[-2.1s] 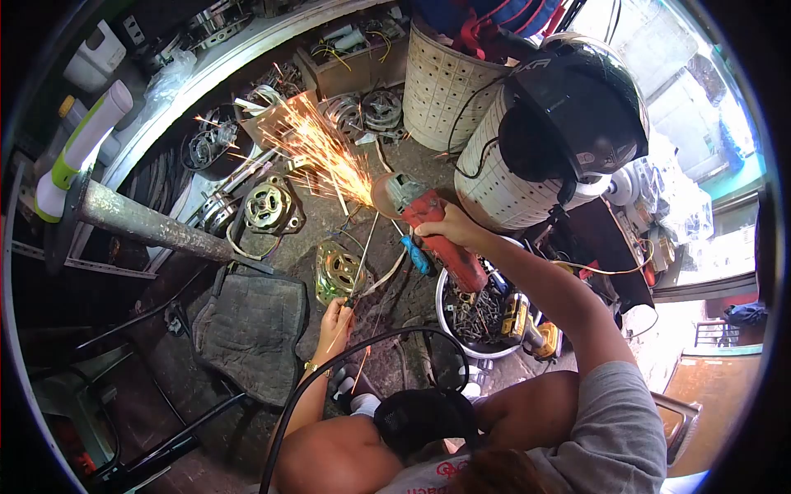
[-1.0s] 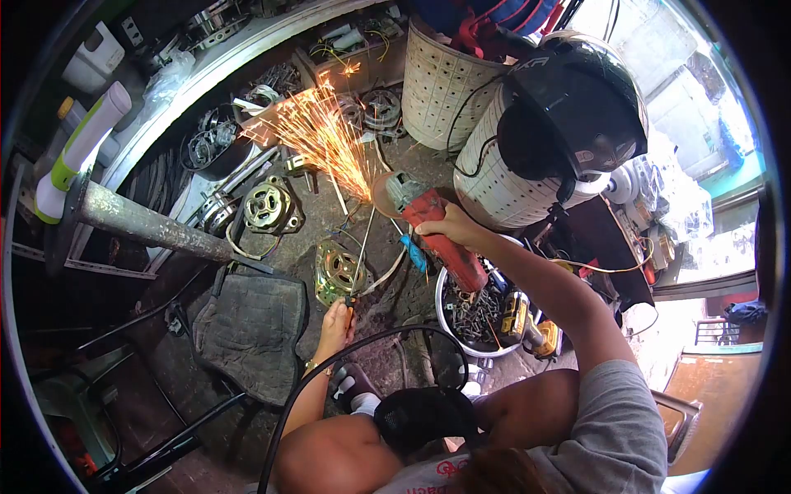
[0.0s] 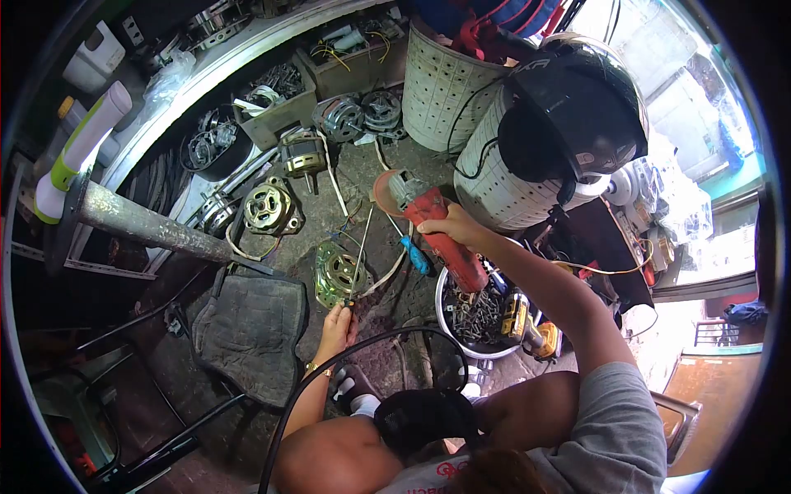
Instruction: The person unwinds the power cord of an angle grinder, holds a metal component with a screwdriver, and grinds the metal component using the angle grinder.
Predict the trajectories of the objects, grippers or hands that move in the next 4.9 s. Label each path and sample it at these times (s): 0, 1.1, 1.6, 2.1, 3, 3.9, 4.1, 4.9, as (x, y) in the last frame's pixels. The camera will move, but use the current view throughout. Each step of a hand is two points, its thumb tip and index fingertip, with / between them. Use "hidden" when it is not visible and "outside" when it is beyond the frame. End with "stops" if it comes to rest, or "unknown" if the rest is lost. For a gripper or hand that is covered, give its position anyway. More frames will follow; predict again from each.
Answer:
red angle grinder: (431, 224) (430, 227) (430, 220) (427, 225) (429, 220) (425, 229) (421, 224) (402, 211)
orange-handled screwdriver: (355, 277) (357, 281) (356, 280) (357, 282) (357, 281) (358, 288) (360, 300) (393, 329)
left hand: (346, 307)/(353, 312) (348, 306)/(360, 308) (347, 307)/(361, 311) (347, 306)/(364, 310) (346, 308)/(363, 311) (348, 310)/(363, 316) (355, 323)/(356, 322) (426, 291)/(417, 293)
right hand: (420, 231)/(421, 215) (418, 234)/(420, 213) (418, 226)/(422, 207) (415, 231)/(417, 213) (417, 225)/(419, 208) (413, 234)/(415, 213) (409, 229)/(410, 211) (386, 213)/(392, 203)

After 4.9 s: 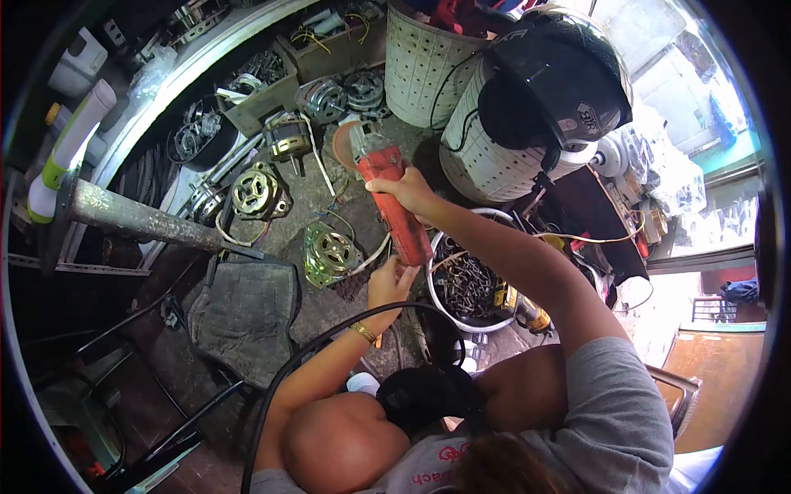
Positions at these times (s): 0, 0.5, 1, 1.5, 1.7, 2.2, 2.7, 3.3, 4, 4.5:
red angle grinder: (386, 185) (384, 190) (355, 185) (352, 187) (347, 188) (346, 185) (332, 137) (382, 147) (380, 161) (378, 154)
yellow power cord: (575, 238) (575, 238) (575, 238) (532, 242) (525, 243) (540, 240) (399, 271) (399, 271) (378, 268) (380, 271)
left hand: (413, 264)/(405, 267) (416, 254)/(408, 235) (395, 246)/(379, 227) (400, 251)/(380, 231) (396, 252)/(377, 232) (389, 254)/(372, 235) (377, 207)/(350, 192) (416, 254)/(393, 222) (379, 323)/(369, 288) (389, 321)/(378, 289)
right hand: (369, 187)/(376, 179) (369, 191)/(376, 179) (570, 204)/(558, 206) (621, 211)/(621, 215) (622, 209)/(622, 213) (630, 225)/(641, 208) (370, 223)/(382, 181) (379, 173)/(393, 160) (397, 179)/(395, 162) (396, 170)/(395, 147)

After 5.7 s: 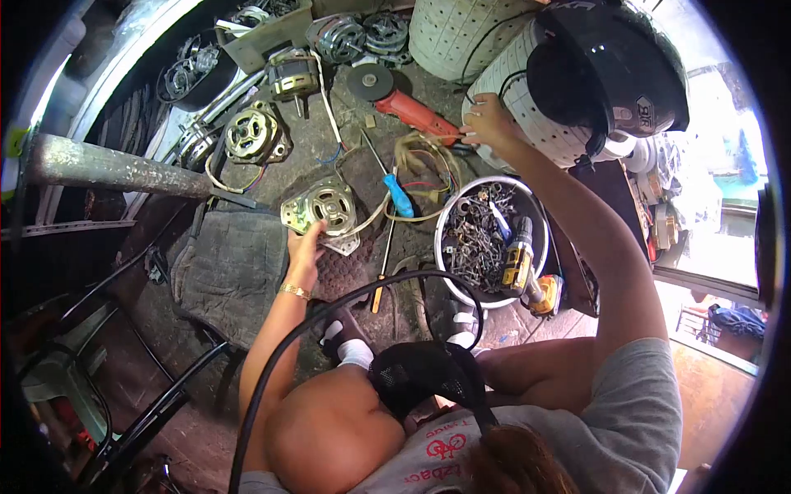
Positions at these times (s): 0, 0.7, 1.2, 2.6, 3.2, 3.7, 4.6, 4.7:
blue-handled screwdriver: (388, 178) (386, 185) (392, 194) (311, 261) (253, 255) (254, 241) (269, 233) (256, 240)
yellow power cord: (426, 173) (422, 177) (422, 177) (422, 177) (422, 177) (410, 172) (418, 165) (440, 166)
left hand: (326, 223)/(310, 217) (320, 223)/(298, 202) (310, 218)/(270, 205) (316, 223)/(322, 213) (269, 253)/(269, 218) (274, 243)/(272, 216) (289, 240)/(290, 215) (276, 240)/(280, 219)
right hand: (462, 118)/(467, 107) (392, 215)/(398, 188) (400, 237)/(394, 199) (548, 255)/(547, 245) (568, 247)/(567, 242) (422, 202)/(423, 201) (481, 212)/(483, 200) (581, 221)/(586, 207)

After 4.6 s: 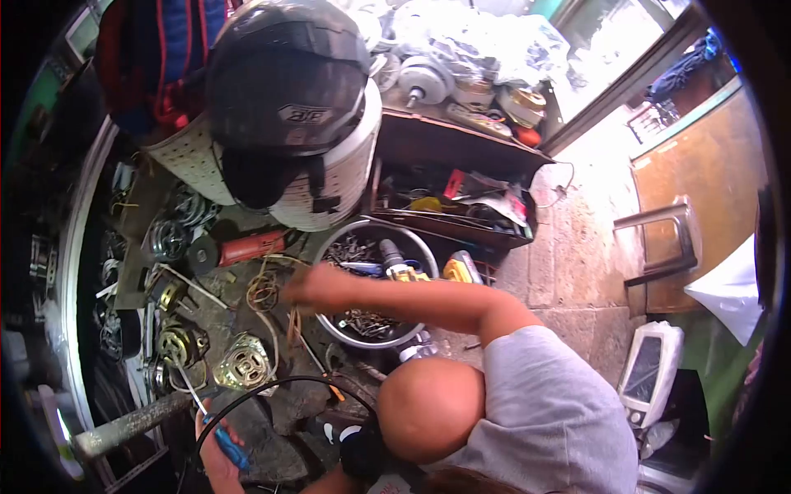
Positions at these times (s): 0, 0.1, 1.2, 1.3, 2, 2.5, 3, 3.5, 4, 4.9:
red angle grinder: (239, 249) (239, 249) (239, 249) (239, 249) (239, 249) (234, 249) (203, 318) (218, 319) (209, 319) (213, 292)
blue-handled screwdriver: (208, 417) (206, 425) (206, 391) (203, 392) (195, 374) (192, 385) (220, 370) (245, 368) (238, 362) (229, 373)
yellow power cord: (272, 287) (277, 281) (390, 203) (391, 203) (409, 201) stops
left hand: (210, 419)/(206, 402) (206, 422)/(206, 407) (208, 395)/(210, 392) (204, 395)/(206, 391) (206, 380)/(203, 372) (193, 395)/(203, 376) (236, 369)/(235, 367) (261, 361)/(243, 363) (253, 367)/(235, 362) (251, 360)/(240, 362)
right hand: (306, 304)/(298, 296) (377, 236)/(366, 223) (488, 113)/(493, 113) (488, 114)/(494, 114) (307, 258)/(296, 240) (247, 265)/(237, 237) (199, 323)/(202, 329) (198, 316)/(206, 306) (197, 323)/(203, 307) (190, 293)/(198, 282)

